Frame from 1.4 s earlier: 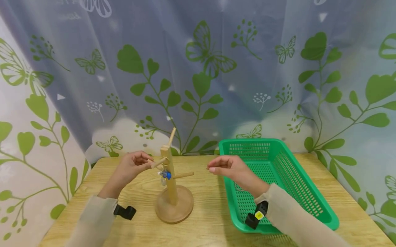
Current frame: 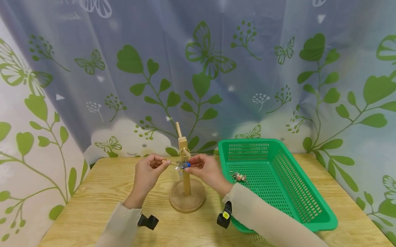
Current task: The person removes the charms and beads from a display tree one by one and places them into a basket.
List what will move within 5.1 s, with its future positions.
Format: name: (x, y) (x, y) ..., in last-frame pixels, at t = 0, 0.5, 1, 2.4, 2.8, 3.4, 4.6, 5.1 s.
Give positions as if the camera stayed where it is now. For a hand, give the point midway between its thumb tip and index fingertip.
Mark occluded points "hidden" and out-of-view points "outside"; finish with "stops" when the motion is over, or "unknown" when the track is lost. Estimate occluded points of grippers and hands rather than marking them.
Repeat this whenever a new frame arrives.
blue charm keychain: (186, 164) (187, 163) (189, 162) (201, 156) (208, 154) (224, 150) (247, 155) (250, 155)
left hand: (170, 160) (170, 159) (170, 159) (170, 160) (170, 159) (169, 160) (168, 157) (161, 143)
right hand: (187, 163) (187, 163) (188, 163) (200, 157) (207, 154) (221, 151) (243, 154) (247, 155)

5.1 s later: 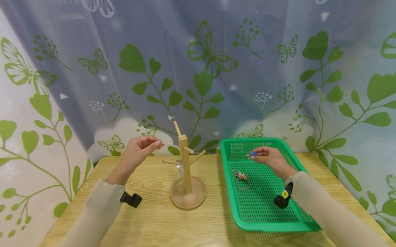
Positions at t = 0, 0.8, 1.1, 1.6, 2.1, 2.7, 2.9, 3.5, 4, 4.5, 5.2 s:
blue charm keychain: (252, 154) (248, 168) (247, 171) (247, 174) (247, 175) (239, 183) (239, 183) (239, 183) (239, 183) (239, 183) hidden
clear bead bracelet: (181, 168) (181, 168) (181, 168) (181, 168) (178, 168) (186, 167) (187, 166) (192, 164) stops
left hand: (164, 142) (173, 126) (177, 123) (183, 126) (178, 128) (178, 129) (179, 129) (180, 131) stops
right hand: (248, 155) (245, 167) (244, 170) (245, 173) (245, 172) (243, 160) (240, 158) (227, 156) (216, 155) (206, 159) (200, 161)

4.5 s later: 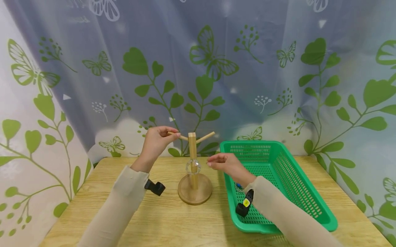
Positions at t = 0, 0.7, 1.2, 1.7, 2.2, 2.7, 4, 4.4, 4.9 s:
clear bead bracelet: (193, 167) (193, 167) (193, 166) (192, 168) (192, 168) (192, 168) (193, 171) (199, 169) (215, 169)
right hand: (207, 160) (200, 162) (198, 163) (197, 165) (196, 164) (196, 163) (198, 165) (205, 164) (220, 164)

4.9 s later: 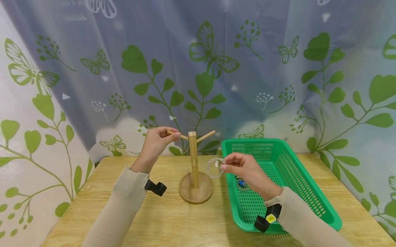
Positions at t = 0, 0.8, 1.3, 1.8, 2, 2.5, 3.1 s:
clear bead bracelet: (215, 168) (249, 165) (253, 162) (251, 163) (249, 165) (246, 173) (247, 180)
right hand: (221, 163) (250, 161) (253, 157) (250, 158) (249, 160) (245, 166) (245, 172)

